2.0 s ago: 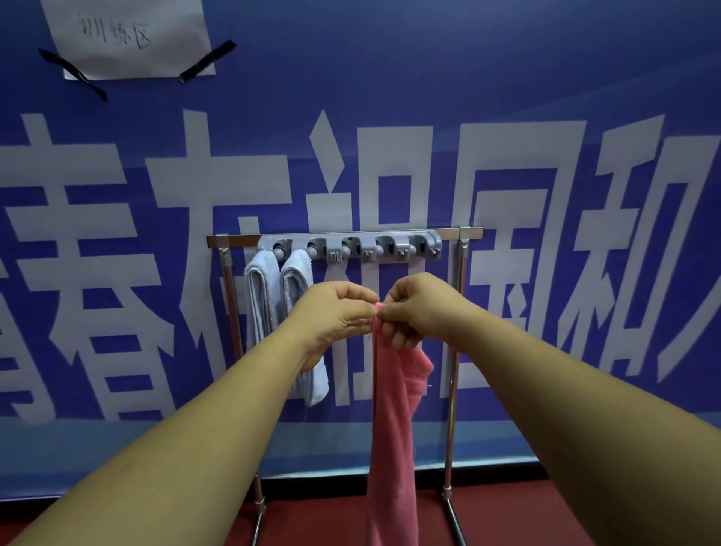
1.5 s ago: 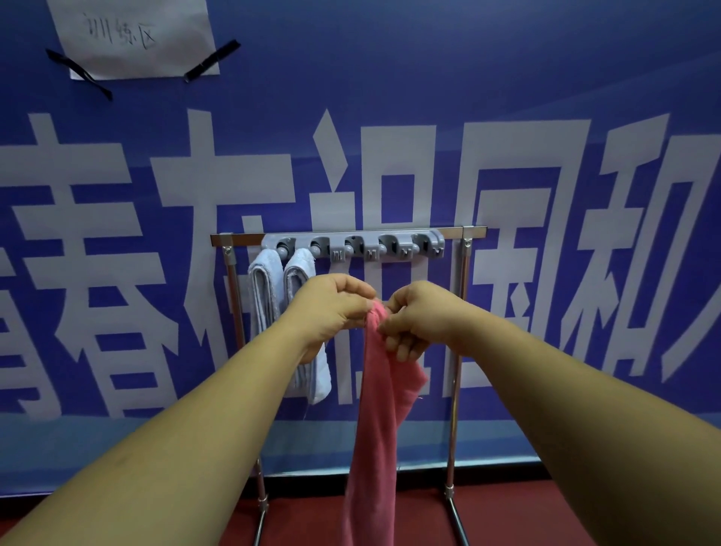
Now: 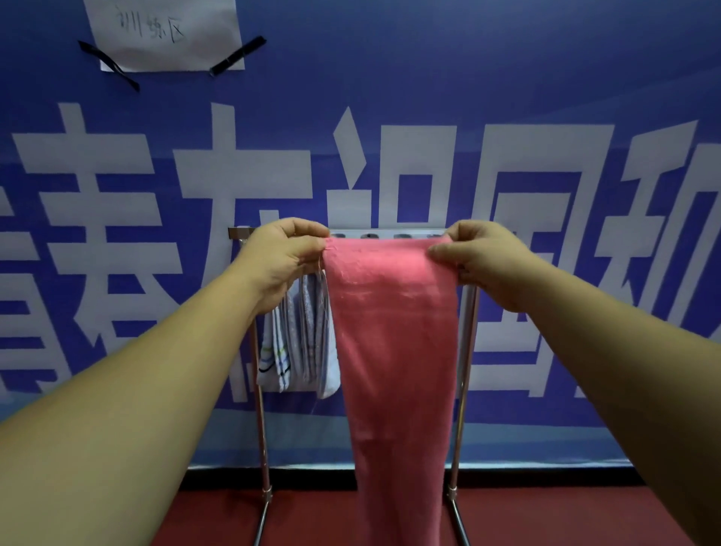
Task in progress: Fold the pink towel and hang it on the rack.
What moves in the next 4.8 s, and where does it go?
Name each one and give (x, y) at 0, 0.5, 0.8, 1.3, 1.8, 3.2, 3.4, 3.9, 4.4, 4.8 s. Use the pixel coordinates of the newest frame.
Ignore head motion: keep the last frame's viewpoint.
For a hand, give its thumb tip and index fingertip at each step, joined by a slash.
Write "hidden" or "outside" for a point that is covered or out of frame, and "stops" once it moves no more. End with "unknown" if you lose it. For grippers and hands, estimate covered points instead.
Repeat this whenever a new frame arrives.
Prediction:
pink towel: (397, 394) (396, 405) (382, 396) (390, 429) (408, 433) (394, 447) (388, 447) (379, 431) (371, 409) (380, 401)
left hand: (327, 248)/(328, 239) (342, 272)/(342, 265) (335, 272)/(336, 265) (336, 308)/(347, 304) (356, 331)/(386, 329) (385, 329)/(386, 316) (379, 329)/(384, 318) (376, 324)/(381, 299) (359, 285)/(364, 262) (352, 277)/(356, 258)
right hand: (429, 252)/(440, 250) (441, 279)/(448, 278) (435, 278)/(442, 275) (433, 300)/(440, 304) (439, 317)/(445, 320) (394, 328)/(394, 326) (394, 327)/(392, 327) (370, 309)/(398, 300) (399, 291)/(398, 293) (392, 270)/(391, 272)

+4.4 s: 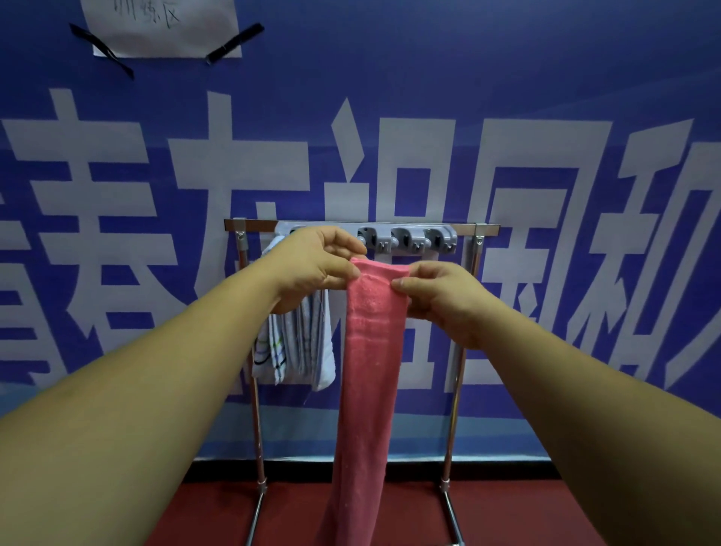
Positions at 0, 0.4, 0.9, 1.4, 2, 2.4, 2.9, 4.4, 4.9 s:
pink towel: (367, 400) (376, 392) (367, 388) (375, 361) (382, 372) (371, 383) (380, 343) (382, 308) (416, 365)
left hand: (356, 277)/(361, 254) (349, 269)/(353, 250) (353, 252)/(357, 236) (380, 323)/(384, 317) (379, 314)/(378, 311) (359, 306)/(362, 302) (351, 281)/(352, 277) (339, 357)/(305, 356) (409, 333)/(396, 318)
right hand: (396, 284)/(395, 285) (389, 262)/(388, 264) (369, 276)/(364, 279) (381, 212)/(378, 225) (394, 247)/(416, 264) (362, 344)/(375, 342) (385, 316)/(393, 318) (421, 288)/(412, 295) (412, 295)/(403, 300)

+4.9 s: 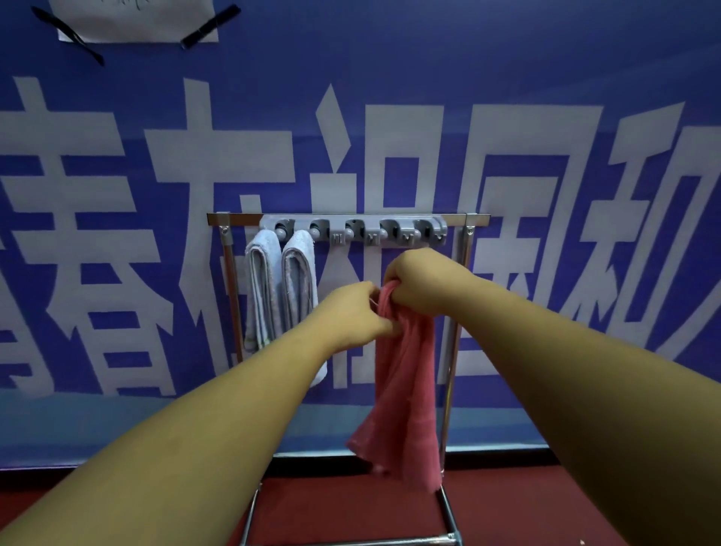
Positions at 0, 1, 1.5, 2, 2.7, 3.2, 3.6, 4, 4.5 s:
pink towel: (406, 360) (379, 346) (361, 334) (377, 287) (346, 307) (340, 262) (337, 267) (340, 286) (331, 299)
left hand: (397, 328)/(384, 313) (350, 280)/(358, 283) (344, 270)/(355, 256) (340, 248)/(353, 267) (340, 280)/(350, 275) (331, 233)/(346, 229) (327, 223)/(330, 226) (325, 231)/(329, 222) (331, 250)/(340, 231)
right hand: (400, 288)/(391, 294) (396, 267)/(394, 281) (372, 260)/(362, 291) (368, 261)/(361, 275) (370, 265)/(363, 260) (364, 228)/(355, 222) (356, 216)/(348, 216) (344, 225)/(341, 224) (342, 244)/(346, 243)

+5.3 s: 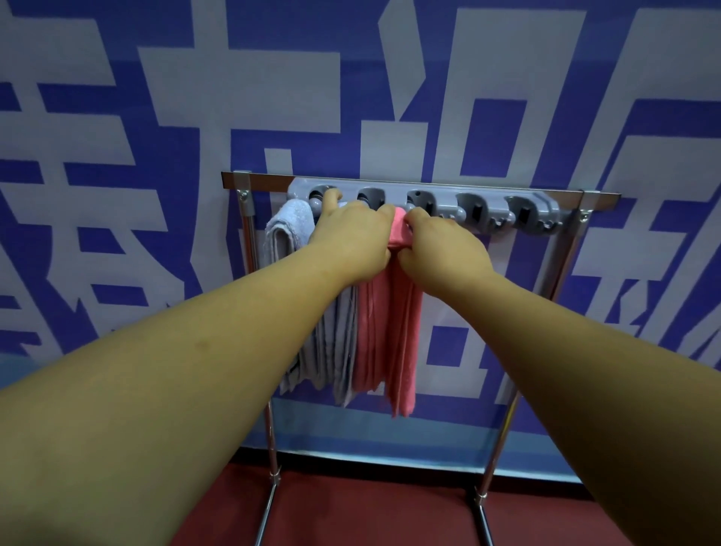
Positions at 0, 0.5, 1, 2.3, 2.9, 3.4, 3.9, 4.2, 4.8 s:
pink towel: (389, 315) (395, 313) (381, 316) (413, 340) (413, 340) (392, 308) (390, 319) (388, 312) (388, 312)
left hand: (382, 240)/(387, 213) (382, 245)/(383, 224) (379, 245)/(381, 233) (433, 326)/(395, 184) (410, 300)/(398, 239) (384, 242)/(396, 222) (394, 222)/(404, 224) (385, 247)/(374, 222) (465, 221)/(416, 148)
right hand: (412, 246)/(413, 218) (409, 230)/(402, 223) (408, 238)/(399, 234) (536, 305)/(567, 204) (497, 275)/(505, 238) (411, 223)/(409, 224) (418, 236)/(415, 231) (448, 235)/(437, 232) (522, 202)/(554, 172)

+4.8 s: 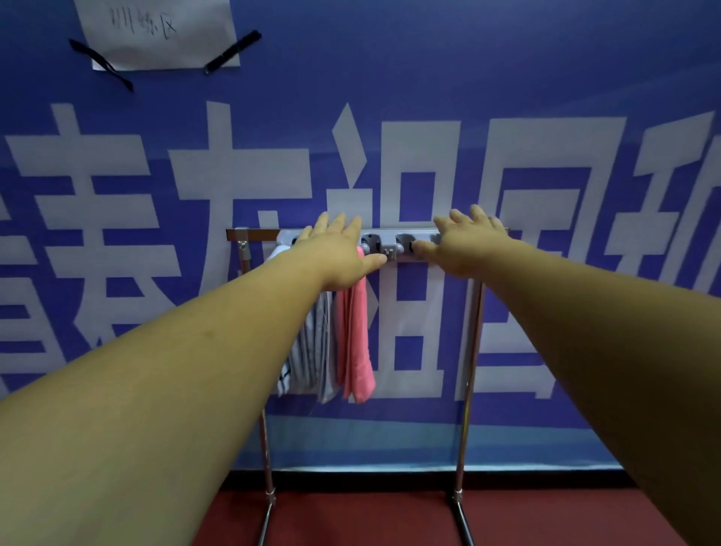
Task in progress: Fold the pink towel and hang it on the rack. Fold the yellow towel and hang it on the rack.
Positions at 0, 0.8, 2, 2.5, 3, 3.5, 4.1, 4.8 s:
yellow patterned towel: hidden outside outside outside outside outside outside (400, 520)
left hand: (382, 253)/(354, 213) (412, 431)/(389, 397) outside outside outside outside (368, 537)/(370, 537) (419, 483)/(417, 472)
right hand: (414, 240)/(438, 221) (436, 432)/(456, 411) outside outside outside outside outside (404, 472)/(403, 473)

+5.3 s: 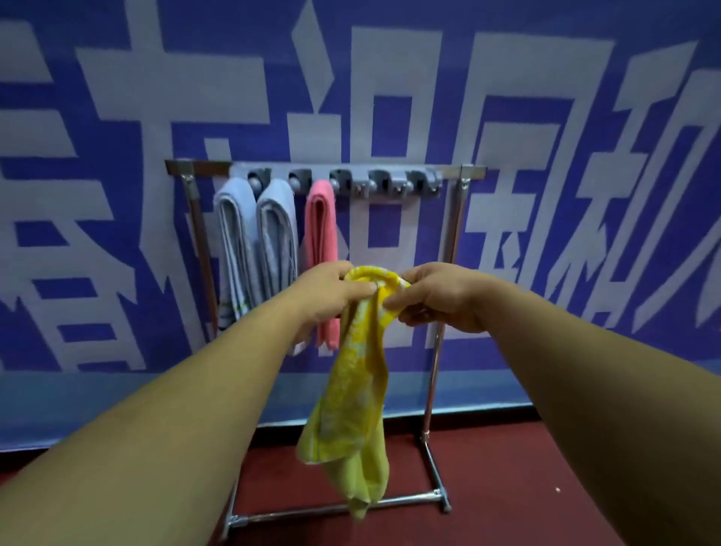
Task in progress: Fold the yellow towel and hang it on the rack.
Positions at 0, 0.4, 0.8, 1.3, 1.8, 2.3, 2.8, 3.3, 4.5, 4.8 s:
yellow patterned towel: (353, 394) (345, 372) (339, 360) (366, 329) (375, 373) (386, 405) (385, 390) (358, 415) (364, 440) (370, 449)
left hand: (376, 293)/(366, 294) (363, 218)/(366, 220) (342, 193)/(321, 205) (371, 246)/(346, 215) (347, 300)/(354, 293) (366, 335)/(366, 312) (323, 334)/(333, 325) (332, 364)/(340, 337) (298, 360)/(320, 367) (291, 393)/(325, 395)
right hand: (385, 308)/(385, 307) (370, 229)/(363, 219) (372, 209)/(354, 190) (377, 204)/(361, 202) (421, 219)/(399, 225) (425, 229)/(414, 248) (452, 259)/(442, 268) (453, 292)/(442, 295) (439, 336)/(437, 342) (424, 352)/(414, 343)

